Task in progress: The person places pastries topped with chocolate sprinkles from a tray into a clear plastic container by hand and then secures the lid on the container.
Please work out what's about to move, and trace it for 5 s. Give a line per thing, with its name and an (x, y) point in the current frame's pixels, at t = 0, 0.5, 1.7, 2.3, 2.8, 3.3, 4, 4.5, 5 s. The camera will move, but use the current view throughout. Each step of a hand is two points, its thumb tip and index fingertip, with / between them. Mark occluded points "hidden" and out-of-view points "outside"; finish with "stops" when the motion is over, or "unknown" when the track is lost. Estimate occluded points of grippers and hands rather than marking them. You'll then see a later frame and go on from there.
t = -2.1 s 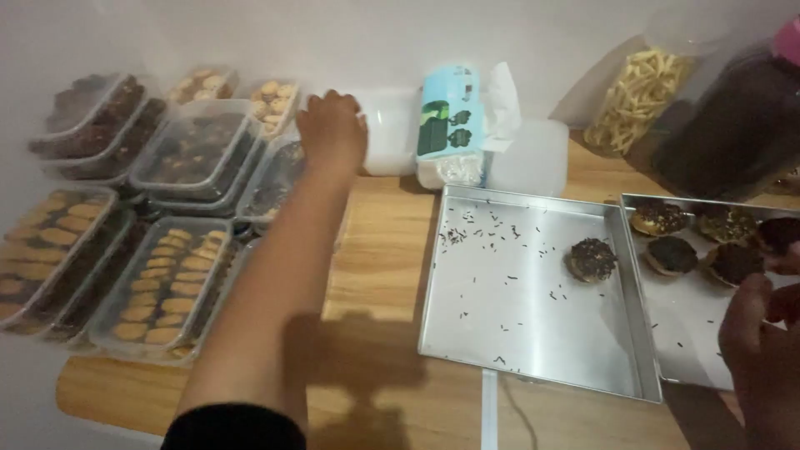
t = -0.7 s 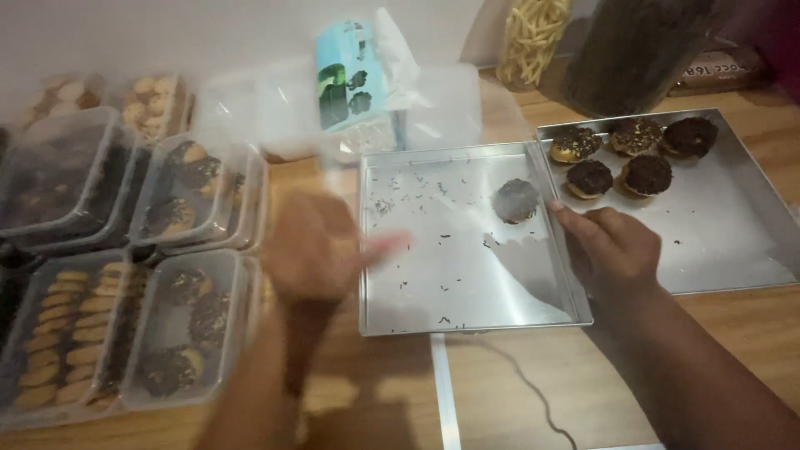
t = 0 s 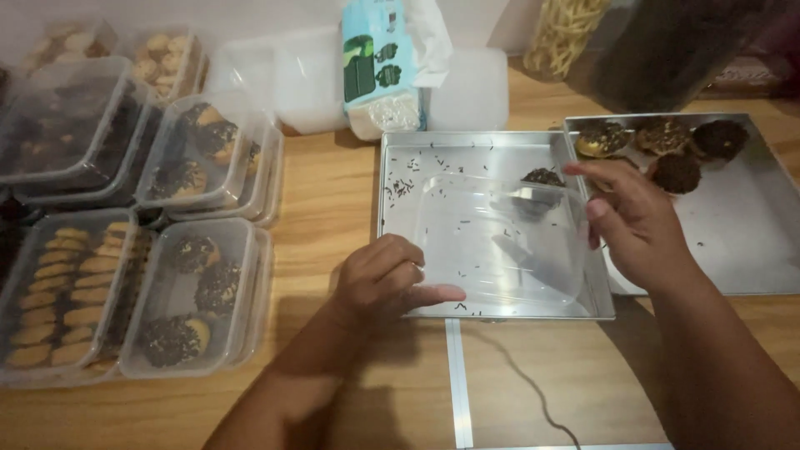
clear plastic container: (500, 244) (514, 225) (457, 218) (461, 223) (485, 273) (484, 276) (470, 236) (472, 265) (481, 316)
pastry with chocolate sprinkles: (541, 190) (541, 190) (541, 190) (541, 190) (542, 201) (580, 181) (575, 185) (548, 212) (493, 333)
left hand: (464, 300)/(406, 279) (389, 224)/(366, 240) (427, 287)/(388, 206) (431, 289)/(394, 199) (440, 332)/(429, 216) (441, 338)/(434, 220) (421, 256)/(410, 187) (402, 243)/(420, 197) (425, 253)/(448, 215)
right hand: (594, 197)/(571, 172) (578, 187)/(572, 173) (588, 191)/(598, 144) (522, 233)/(569, 138) (556, 228)/(571, 140) (561, 205)/(642, 127) (563, 214)/(643, 131) (534, 252)/(612, 141) (512, 371)/(483, 246)

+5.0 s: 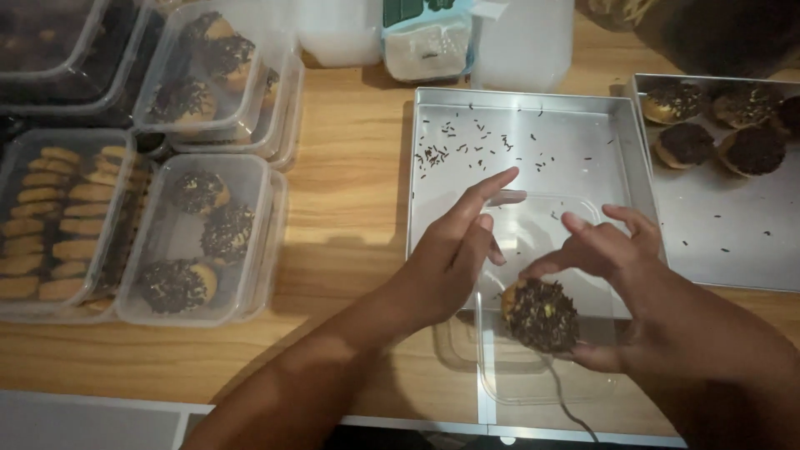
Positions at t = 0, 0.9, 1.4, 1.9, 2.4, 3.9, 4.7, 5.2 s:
pastry with chocolate sprinkles: (540, 314) (517, 349) (515, 349) (520, 352) (523, 355) (523, 353) (518, 357) (516, 356)
right hand: (563, 359)/(565, 216) (549, 380)/(516, 260) (595, 372)/(571, 235) unknown

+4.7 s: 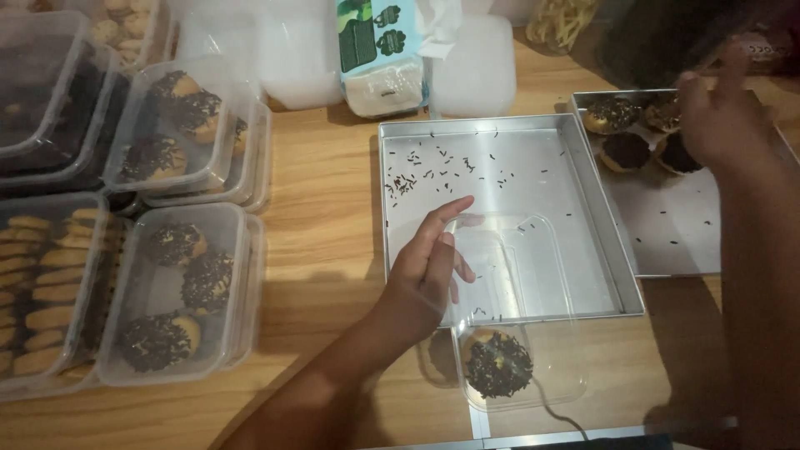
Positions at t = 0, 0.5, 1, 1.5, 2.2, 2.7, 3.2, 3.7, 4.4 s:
pastry with chocolate sprinkles: (611, 114) (611, 114) (604, 110) (603, 106) (604, 106) (604, 106) (607, 108) (632, 95) (519, 241)
right hand: (693, 72)/(738, 38) (669, 64)/(653, 94) (619, 118)/(634, 108) (621, 111)/(633, 101) (630, 98)/(630, 96) (636, 92)/(634, 96) (639, 90)/(642, 91) (662, 95)/(663, 93) (562, 211)/(545, 211)

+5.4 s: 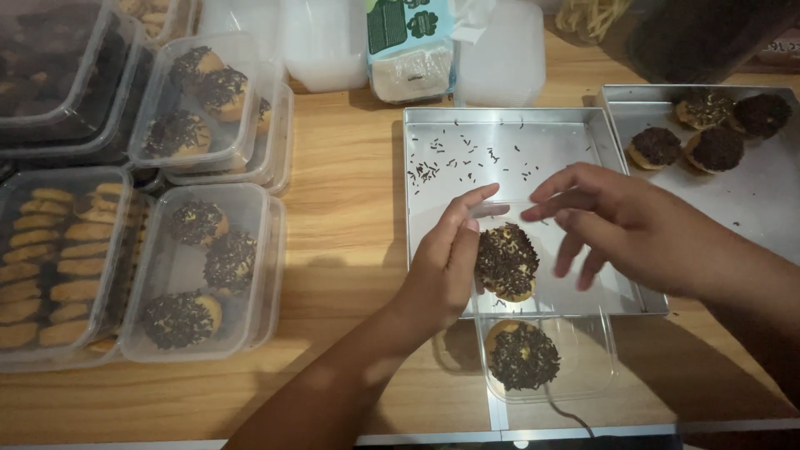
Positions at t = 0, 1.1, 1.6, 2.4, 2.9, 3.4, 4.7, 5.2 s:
clear plastic container: (541, 301) (543, 296) (545, 298) (532, 280) (534, 283) (533, 283) (535, 291) (532, 291)
pastry with chocolate sprinkles: (522, 355) (522, 350) (524, 353) (519, 335) (522, 337) stops
pastry with chocolate sprinkles: (506, 261) (507, 245) (505, 237) (489, 223) (492, 225) (493, 226) (495, 232) (494, 233)
left hand: (472, 222)/(497, 190) (466, 216)/(490, 183) (467, 216)/(480, 174) (452, 208)/(449, 162) (458, 210)/(455, 163) (457, 209)/(454, 162) (461, 216)/(459, 171) (460, 217)/(458, 171)
right hand: (556, 216)/(535, 210) (542, 294)/(563, 212) (553, 270)/(572, 194) (752, 198)/(773, 181) (695, 179)/(793, 118) (712, 171)/(790, 131) outside outside

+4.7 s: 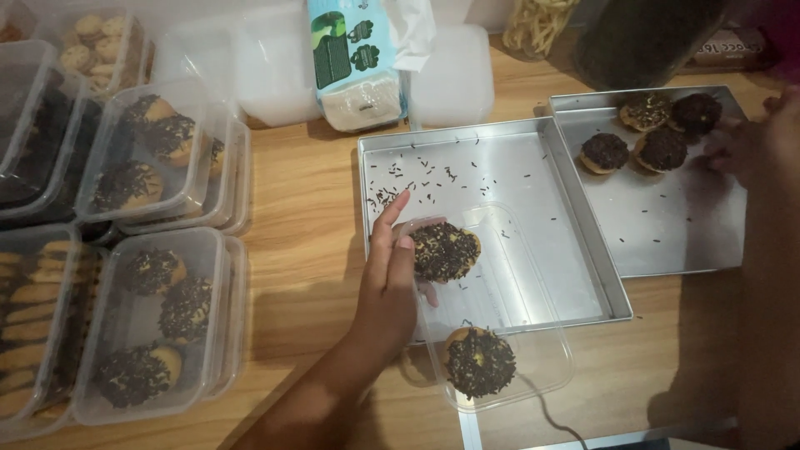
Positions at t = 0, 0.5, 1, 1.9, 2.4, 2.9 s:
pastry with dense dark chocolate topping: (695, 114) (694, 115) (692, 119) (686, 126) (690, 129) (741, 113)
right hand: (789, 89)/(755, 95) (776, 77)/(750, 72) unknown

